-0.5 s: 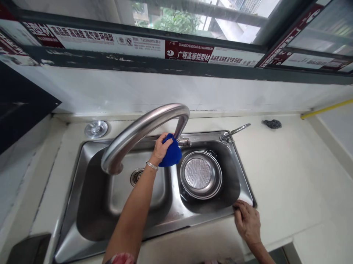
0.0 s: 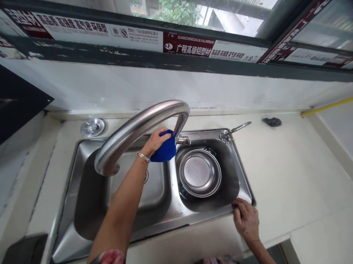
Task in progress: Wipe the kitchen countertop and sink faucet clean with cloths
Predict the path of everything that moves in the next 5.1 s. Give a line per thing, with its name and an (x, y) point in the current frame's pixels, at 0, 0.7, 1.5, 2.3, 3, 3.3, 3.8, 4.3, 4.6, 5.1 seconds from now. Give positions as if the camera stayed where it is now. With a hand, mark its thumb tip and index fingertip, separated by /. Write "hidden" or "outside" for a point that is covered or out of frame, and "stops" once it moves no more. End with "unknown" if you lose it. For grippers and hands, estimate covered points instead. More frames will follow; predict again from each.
blue cloth: (165, 149) (164, 141) (179, 154) (179, 146) (180, 146) (181, 147) (181, 147) (182, 147) (181, 149) (179, 151)
left hand: (171, 135)/(169, 137) (172, 128)/(170, 129) (178, 143)/(175, 141) (176, 137)/(172, 133) (175, 135)/(172, 132) (175, 134)/(173, 132) (175, 136)/(173, 132) (175, 137)/(174, 132) (175, 138)/(174, 132) (173, 139)/(175, 132)

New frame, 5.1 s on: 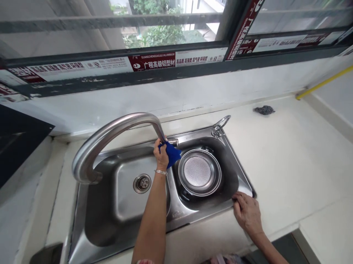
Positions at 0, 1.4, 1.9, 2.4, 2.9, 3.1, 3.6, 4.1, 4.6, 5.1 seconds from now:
blue cloth: (172, 154) hidden hidden (160, 155) (167, 154) (169, 155) (171, 154) (172, 157) (167, 155) (165, 157)

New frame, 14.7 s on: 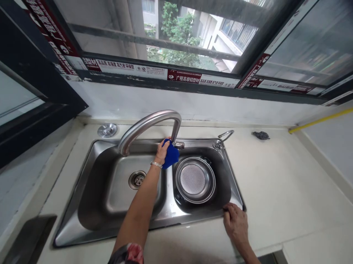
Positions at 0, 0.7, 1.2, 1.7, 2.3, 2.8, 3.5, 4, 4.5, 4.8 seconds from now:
blue cloth: (170, 155) (172, 155) (169, 155) (169, 154) (166, 153) (169, 156) (176, 203) (197, 215) (198, 236) (200, 215)
left hand: (170, 140)/(171, 138) (170, 141)/(171, 138) (170, 140)/(170, 138) (170, 138)/(170, 141) (171, 138)/(172, 139) (171, 141)/(170, 138) (170, 175)/(171, 180) (199, 175)/(198, 192) (189, 194)/(190, 204) (183, 185)/(186, 189)
right hand: (227, 211)/(224, 208) (227, 211)/(223, 207) (227, 211)/(223, 208) (227, 211)/(223, 208) (227, 210)/(223, 208) (227, 210)/(223, 208) (226, 209)/(223, 209) (227, 205)/(220, 196) (194, 211)/(183, 205) (194, 201)/(188, 191)

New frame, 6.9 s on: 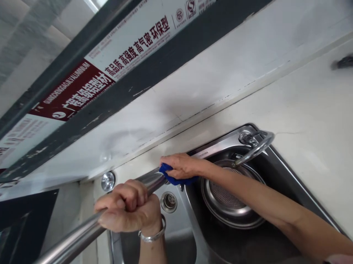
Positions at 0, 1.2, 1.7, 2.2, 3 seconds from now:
blue cloth: (175, 176) (203, 183) (179, 194) (174, 188) (176, 192)
right hand: (166, 174)/(161, 170) (193, 172)/(194, 170) (175, 185)/(180, 178) (177, 169)/(174, 173) (178, 177)/(177, 183)

